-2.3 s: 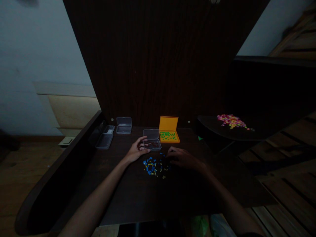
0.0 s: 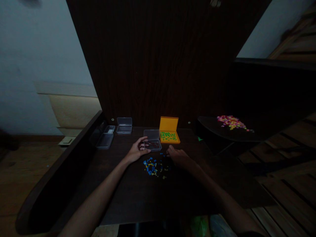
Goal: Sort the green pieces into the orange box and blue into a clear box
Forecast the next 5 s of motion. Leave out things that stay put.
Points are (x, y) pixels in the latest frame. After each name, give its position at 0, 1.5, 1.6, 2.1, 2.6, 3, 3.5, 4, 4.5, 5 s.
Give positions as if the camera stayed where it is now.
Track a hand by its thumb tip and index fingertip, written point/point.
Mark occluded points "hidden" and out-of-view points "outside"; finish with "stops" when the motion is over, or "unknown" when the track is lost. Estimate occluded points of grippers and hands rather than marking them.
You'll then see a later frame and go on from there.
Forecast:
small dark piece: (168, 152) (150, 142) (150, 142) hidden hidden hidden hidden hidden hidden hidden
small dark piece: hidden hidden hidden hidden hidden hidden (170, 156) (160, 145) (156, 145) hidden
right hand: (169, 156)/(168, 155) (153, 147)/(151, 145) (153, 147)/(151, 145) (155, 145)/(153, 144) (159, 143)/(155, 142) (172, 150)/(169, 151) (172, 156)/(169, 157) (161, 145)/(160, 146) (157, 145)/(156, 145) (157, 145)/(156, 144)

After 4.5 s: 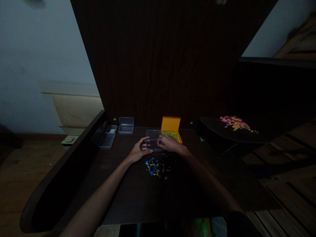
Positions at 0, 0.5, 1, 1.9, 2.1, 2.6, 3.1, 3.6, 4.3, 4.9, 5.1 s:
small dark piece: hidden hidden hidden (173, 152) (163, 147) (157, 147) hidden hidden hidden hidden hidden
small dark piece: hidden hidden hidden hidden hidden hidden hidden hidden (167, 154) (158, 146) (155, 147)
right hand: (158, 145)/(158, 145) (159, 145)/(157, 145) (175, 148)/(171, 148) (174, 152)/(173, 152) (164, 148)/(162, 148) (159, 148)/(156, 148) (163, 146)/(161, 146) (167, 159)/(167, 157) (168, 154)/(167, 154) (160, 147)/(158, 148) (158, 148)/(155, 149)

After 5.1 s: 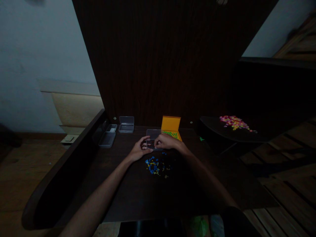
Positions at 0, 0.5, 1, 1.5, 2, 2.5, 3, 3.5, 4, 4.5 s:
small dark piece: hidden hidden hidden hidden (159, 159) (151, 147) (150, 146) hidden hidden hidden
right hand: (158, 147)/(155, 148) (158, 146)/(157, 146) (162, 159)/(160, 158) (161, 162)/(158, 159) (161, 160)/(159, 159) (153, 148)/(151, 147) (153, 147)/(150, 146) (158, 153)/(154, 153) (157, 162)/(154, 162) (155, 162)/(153, 160)

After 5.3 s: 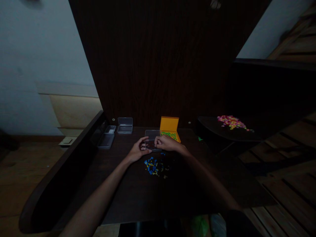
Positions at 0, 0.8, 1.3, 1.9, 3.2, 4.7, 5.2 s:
right hand: (157, 147)/(156, 146) (156, 147)/(154, 146) (157, 144)/(156, 144) (153, 167)/(152, 166) (152, 166)/(151, 162) (157, 152)/(154, 151) (161, 167)/(158, 164)

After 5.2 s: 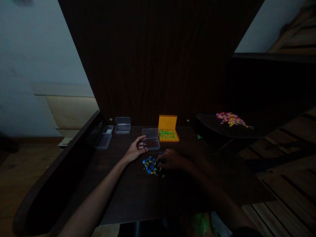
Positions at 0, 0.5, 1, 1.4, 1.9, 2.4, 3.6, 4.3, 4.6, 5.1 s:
small dark piece: hidden (156, 163) (157, 144) (156, 142) (156, 141) hidden hidden hidden hidden hidden
right hand: (159, 166)/(156, 163) (158, 164)/(156, 162) (158, 145)/(157, 144) (157, 142)/(157, 143) (158, 141)/(156, 140) (158, 141)/(157, 143) (158, 141)/(157, 142) (160, 144)/(156, 142) stops

